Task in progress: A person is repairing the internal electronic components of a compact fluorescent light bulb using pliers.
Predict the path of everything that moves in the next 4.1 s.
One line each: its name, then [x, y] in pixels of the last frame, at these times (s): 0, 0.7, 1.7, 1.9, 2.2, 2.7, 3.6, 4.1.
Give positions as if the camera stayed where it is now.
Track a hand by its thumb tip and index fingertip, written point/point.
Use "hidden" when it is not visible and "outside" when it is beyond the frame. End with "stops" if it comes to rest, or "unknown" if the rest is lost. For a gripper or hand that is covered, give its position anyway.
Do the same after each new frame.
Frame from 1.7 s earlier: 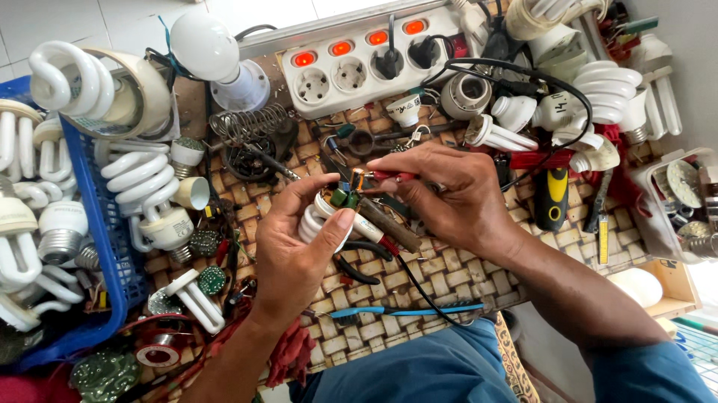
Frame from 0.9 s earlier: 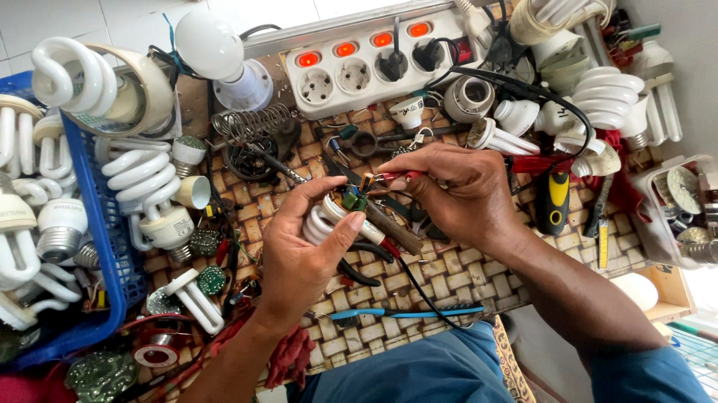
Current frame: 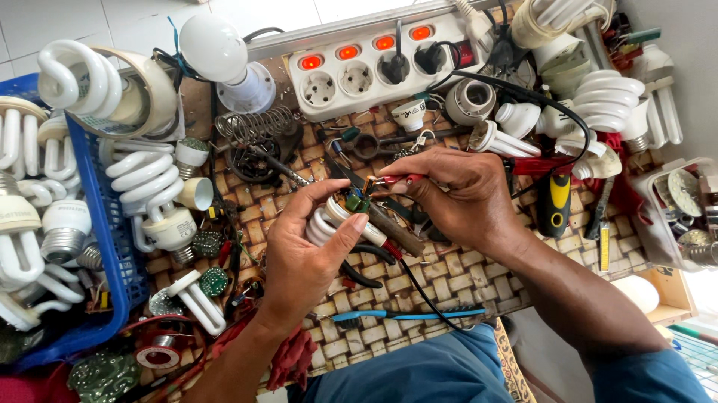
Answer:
spiral CFL bulb with exposed circuit board: [338, 218] [327, 215] [316, 216] [316, 215] [321, 220] [322, 219] [306, 216] [321, 220]
black test cord with plug and alligator clips: [586, 134] [574, 145] [543, 175] [542, 174] [537, 174] [542, 172] [536, 175] [529, 175]
left hand: [362, 219]/[349, 187] [357, 214]/[327, 183] [346, 209]/[308, 189] [347, 209]/[310, 187] [349, 212]/[312, 188] [353, 210]/[316, 193] [339, 205]/[300, 186] [355, 218]/[318, 192]
right hand: [395, 178]/[383, 172] [391, 188]/[365, 189] [375, 199]/[366, 200] [379, 200]/[368, 199] [375, 202]/[367, 199] [385, 200]/[380, 201] [395, 200]/[385, 187] [373, 215]/[378, 197]

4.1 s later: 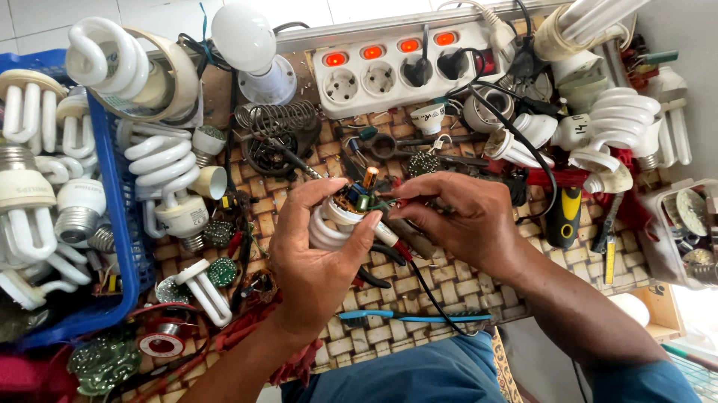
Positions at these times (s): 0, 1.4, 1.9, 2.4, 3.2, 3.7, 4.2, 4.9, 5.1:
spiral CFL bulb with exposed circuit board: [341, 215] [344, 216] [345, 215] [341, 209] [370, 195] [337, 185] [310, 177] [311, 181] [304, 187]
black test cord with plug and alligator clips: [552, 182] [555, 183] [559, 183] [556, 185] [540, 176] [570, 180] [514, 170] [503, 171] [503, 174]
left hand: [374, 215]/[340, 187] [376, 217]/[344, 186] [375, 216]/[345, 186] [374, 215]/[343, 180] [395, 217]/[377, 172] [364, 210]/[337, 163] [341, 198]/[302, 162] [342, 199]/[306, 163] [352, 198]/[308, 164]
right hand: [391, 214]/[397, 196] [398, 212]/[412, 199] [396, 212]/[411, 203] [394, 224]/[408, 193] [519, 109]/[520, 92] [535, 84]/[542, 77] [380, 57]/[378, 40] [375, 69]/[380, 66] [373, 67]/[382, 74]

